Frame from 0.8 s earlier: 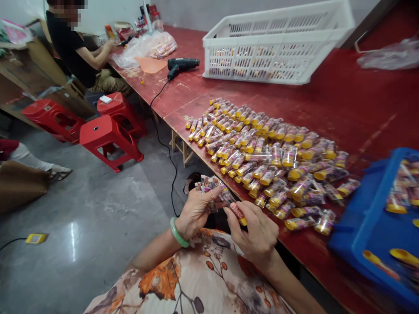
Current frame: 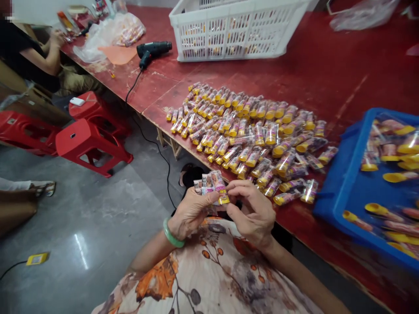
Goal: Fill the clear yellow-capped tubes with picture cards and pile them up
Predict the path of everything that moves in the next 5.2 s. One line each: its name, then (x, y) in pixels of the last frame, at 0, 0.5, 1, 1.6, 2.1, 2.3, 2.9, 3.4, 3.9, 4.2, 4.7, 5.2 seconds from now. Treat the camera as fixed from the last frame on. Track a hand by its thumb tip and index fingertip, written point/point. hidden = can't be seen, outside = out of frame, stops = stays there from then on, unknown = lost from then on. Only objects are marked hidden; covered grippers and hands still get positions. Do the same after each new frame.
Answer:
bunch of picture cards: (206, 184) (208, 185) (207, 185) (209, 187) (199, 179) (192, 179) (196, 175) (235, 180) (245, 174) (237, 178) (228, 177) (240, 178)
clear yellow-capped tube: (221, 188) (224, 189) (222, 189) (224, 193) (238, 140) (223, 116) (254, 122) hidden hidden hidden hidden hidden
clear yellow-capped tube: hidden hidden hidden hidden hidden hidden hidden (380, 143) outside (287, 201) (261, 200) (277, 205)
left hand: (222, 193)/(220, 186) (226, 196)/(223, 188) (224, 197)/(222, 188) (224, 199)/(225, 190) (205, 172)/(211, 176) (197, 173)/(203, 173) (202, 171)/(204, 170) (247, 180)/(240, 176) (260, 178)/(248, 173) (251, 174)/(244, 169) (240, 172)/(236, 165) (256, 177)/(253, 168)
right hand: (229, 202)/(228, 197) (231, 202)/(231, 198) (229, 203)/(227, 196) (225, 204)/(222, 176) (235, 146)/(234, 124) (219, 119)/(220, 102) (244, 123)/(249, 107) (359, 142)/(370, 146) outside (288, 197)/(276, 191) (253, 207)/(255, 187) (277, 212)/(282, 199)

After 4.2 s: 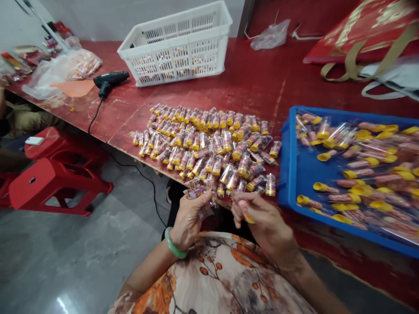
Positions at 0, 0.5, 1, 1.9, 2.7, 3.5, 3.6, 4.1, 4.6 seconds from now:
bunch of picture cards: (202, 195) (194, 197) (204, 195) (200, 202) (191, 202) (189, 208) (189, 208) (194, 212) (196, 205)
clear yellow-capped tube: (245, 210) (225, 214) (237, 217) (226, 217) (213, 214) (206, 208) (208, 208) (212, 210) (214, 209)
left hand: (212, 191)/(208, 184) (201, 191)/(200, 182) (215, 193)/(214, 182) (211, 195)/(209, 185) (209, 207)/(204, 198) (208, 215)/(206, 204) (209, 215)/(208, 205) (215, 221)/(214, 209) (215, 216)/(214, 207)
right hand: (244, 206)/(234, 201) (223, 220)/(215, 204) (241, 222)/(238, 210) (231, 228)/(229, 218) (213, 223)/(213, 215) (218, 219)/(211, 214) (218, 220)/(212, 216) (224, 227)/(218, 221) (219, 226)/(218, 200)

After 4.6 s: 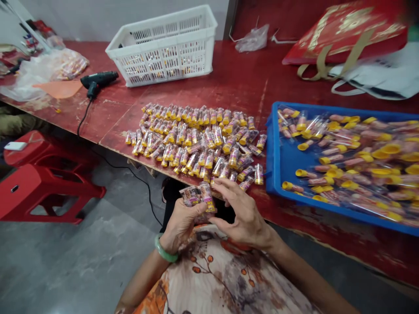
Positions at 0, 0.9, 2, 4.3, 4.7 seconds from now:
bunch of picture cards: (191, 196) (172, 197) (200, 202) (124, 229) (131, 218)
clear yellow-capped tube: (208, 198) (176, 133) hidden hidden hidden
clear yellow-capped tube: hidden hidden (311, 167) hidden (164, 222)
left hand: (209, 204)/(208, 197) (174, 183)/(184, 190) (213, 197)/(213, 199) (127, 226)/(135, 235) (135, 214)/(142, 222)
right hand: (213, 213)/(211, 188) (174, 137)/(169, 119) (334, 168)/(325, 168) unknown

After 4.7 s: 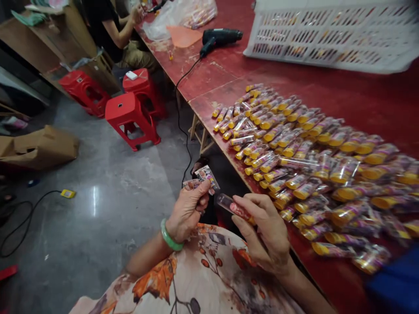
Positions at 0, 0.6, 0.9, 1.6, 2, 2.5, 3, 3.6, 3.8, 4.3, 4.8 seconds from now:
bunch of picture cards: (204, 180) (210, 183) (209, 188) (227, 201) (227, 202) (231, 203) (235, 202) (235, 203) stops
clear yellow-capped tube: (236, 208) (236, 206) (229, 194) (242, 199) (243, 203) (246, 204) (250, 205) stops
left hand: (212, 180)/(208, 189) (224, 187)/(215, 197) (232, 193)/(225, 196) (252, 215)/(249, 211) (255, 219)/(250, 214) (259, 223)/(255, 217) (260, 219)/(254, 219) (259, 222)/(256, 219) (257, 222)/(254, 220) (258, 223)/(246, 223) (260, 220)/(244, 223)
right hand: (238, 215)/(234, 197) (232, 208)/(239, 200) (229, 209)/(234, 194) (254, 215)/(254, 211) (257, 220)/(255, 214) (260, 224)/(258, 219) (259, 224)/(260, 220) (259, 224)/(260, 220) (259, 225)/(261, 221) (260, 226)/(258, 223) (255, 226)/(252, 223)

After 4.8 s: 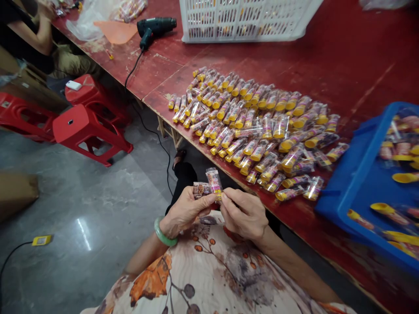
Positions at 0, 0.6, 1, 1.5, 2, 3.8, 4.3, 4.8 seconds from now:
bunch of picture cards: (202, 189) (200, 190) (199, 186) (209, 177) (200, 180) hidden hidden (142, 198)
clear yellow-capped tube: (215, 184) (213, 183) (212, 184) (227, 172) (308, 93) hidden hidden hidden
left hand: (221, 195)/(213, 202) (222, 198)/(214, 204) (220, 196)/(217, 199) (229, 187)/(228, 184) (210, 175)/(213, 170) unknown
right hand: (223, 201)/(218, 200) (220, 203)/(215, 203) (214, 207)/(214, 177) (229, 162)/(229, 161) (302, 70)/(309, 77) unknown

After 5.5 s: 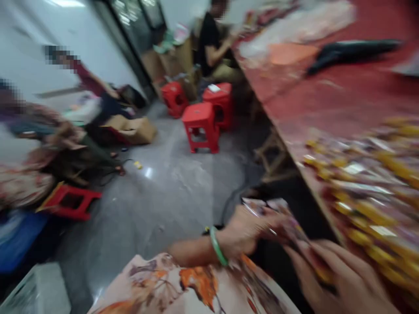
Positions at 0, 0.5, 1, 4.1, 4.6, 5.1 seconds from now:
bunch of picture cards: (265, 209) (270, 212) (276, 216) hidden hidden hidden

